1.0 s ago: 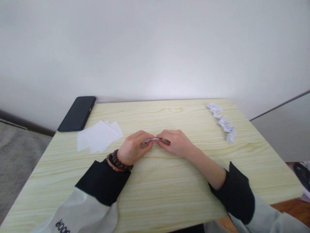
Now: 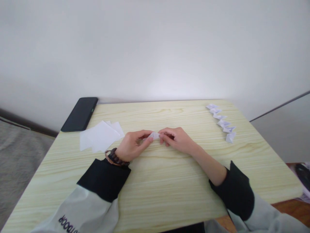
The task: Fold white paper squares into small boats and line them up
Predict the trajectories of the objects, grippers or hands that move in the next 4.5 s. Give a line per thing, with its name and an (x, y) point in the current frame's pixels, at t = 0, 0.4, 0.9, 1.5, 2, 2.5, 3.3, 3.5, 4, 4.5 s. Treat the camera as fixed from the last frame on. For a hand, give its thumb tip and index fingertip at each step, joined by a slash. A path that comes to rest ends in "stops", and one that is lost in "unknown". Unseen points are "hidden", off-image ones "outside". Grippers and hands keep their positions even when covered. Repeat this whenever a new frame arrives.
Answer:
folded white paper: (155, 135) (155, 137) (155, 135) (156, 132) (155, 134) (157, 132) (155, 131) (154, 133) (153, 136) (150, 144)
left hand: (152, 139)/(156, 136) (154, 137)/(155, 137) (152, 134)/(152, 134) (151, 134)/(150, 133) (153, 137)/(153, 134) (153, 138)/(155, 135) (151, 135)/(153, 133) (151, 136)/(150, 133) (155, 137)/(154, 138) (155, 138)/(155, 141)
right hand: (161, 137)/(157, 137) (164, 137)/(158, 139) (161, 137)/(160, 135) (164, 134)/(160, 129) (160, 135)/(158, 131) (162, 133)/(159, 134) (162, 132)/(161, 133) (162, 132)/(161, 132) (158, 137)/(159, 132) (160, 140)/(156, 140)

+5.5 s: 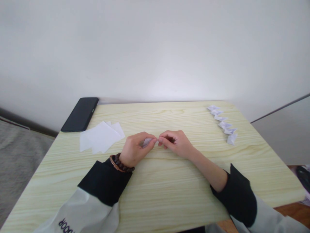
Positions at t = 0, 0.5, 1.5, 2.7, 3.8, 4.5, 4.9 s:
folded white paper: (150, 141) (151, 141) (156, 134) stops
left hand: (156, 140)/(157, 142) (156, 140)/(156, 141) (154, 136)/(149, 135) (152, 134)/(151, 134) (154, 136)/(152, 133) (154, 138)/(153, 138) (153, 136)/(155, 139)
right hand: (159, 140)/(159, 144) (159, 140)/(160, 144) (163, 136)/(163, 134) (164, 134)/(163, 134) (163, 135)/(161, 135) (163, 133)/(160, 131) (163, 134)/(160, 132)

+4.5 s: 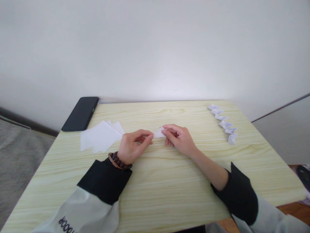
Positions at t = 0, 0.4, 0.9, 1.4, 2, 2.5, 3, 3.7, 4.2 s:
left hand: (154, 137)/(153, 137) (154, 135)/(155, 139) (155, 138)/(152, 139) (154, 133)/(150, 135) (154, 134)/(154, 137) (155, 136)/(154, 141) (154, 136)/(156, 144) stops
right hand: (163, 133)/(161, 130) (163, 134)/(160, 132) (163, 135)/(160, 131) (167, 127)/(162, 132) (165, 129)/(163, 133) (164, 131)/(163, 135) (164, 130)/(163, 136) (164, 133)/(163, 140) (165, 131)/(165, 139)

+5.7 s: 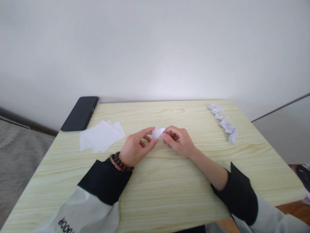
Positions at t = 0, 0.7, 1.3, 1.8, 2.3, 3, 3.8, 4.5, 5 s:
folded white paper: (158, 133) (158, 133) (160, 135) (161, 140) (161, 142) (160, 139) (158, 140) (156, 142) (155, 143)
left hand: (156, 141)/(155, 129) (156, 141)/(155, 131) (154, 141)/(156, 132) (156, 143)/(157, 138) (157, 143)/(157, 142) (156, 143)/(159, 133) (154, 133)/(159, 134) (157, 134)/(157, 139) (155, 134)/(156, 137)
right hand: (163, 136)/(163, 139) (162, 139)/(163, 142) (163, 136)/(162, 139) (162, 141)/(164, 144) (160, 143)/(163, 142) (161, 137)/(160, 135) (163, 139)/(158, 139) (166, 141)/(157, 141) (166, 142)/(157, 142)

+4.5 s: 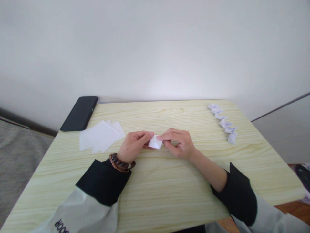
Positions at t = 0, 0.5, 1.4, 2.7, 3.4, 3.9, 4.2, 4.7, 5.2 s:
folded white paper: (155, 142) (155, 143) (155, 136) (160, 147) (156, 142) (155, 143) (155, 144) (157, 136) (159, 142)
left hand: (156, 134)/(157, 138) (154, 134)/(155, 137) (160, 142)/(159, 135) (160, 143)/(162, 145) (157, 137)/(156, 137) (156, 137)/(155, 138) (158, 137)/(155, 138) (155, 134)/(154, 133) (160, 139)/(158, 139)
right hand: (166, 140)/(157, 141) (166, 142)/(156, 142) (162, 137)/(162, 142) (159, 139)/(160, 142) (159, 138)/(161, 140) (159, 141)/(159, 145) (159, 142)/(161, 146) (161, 138)/(162, 141) (161, 137)/(160, 140)

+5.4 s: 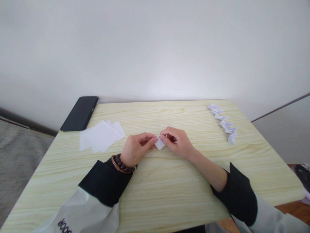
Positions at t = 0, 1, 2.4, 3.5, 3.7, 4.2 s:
folded white paper: (159, 143) (156, 137) (151, 126) (152, 135) (152, 136) (150, 131)
left hand: (160, 140)/(159, 141) (156, 139)/(157, 144) (152, 120)/(152, 125) (153, 130)/(154, 131) (153, 131)/(153, 131) (152, 135)/(149, 122)
right hand: (162, 138)/(161, 141) (161, 137)/(162, 143) (156, 124)/(156, 130) (156, 133)/(156, 137) stops

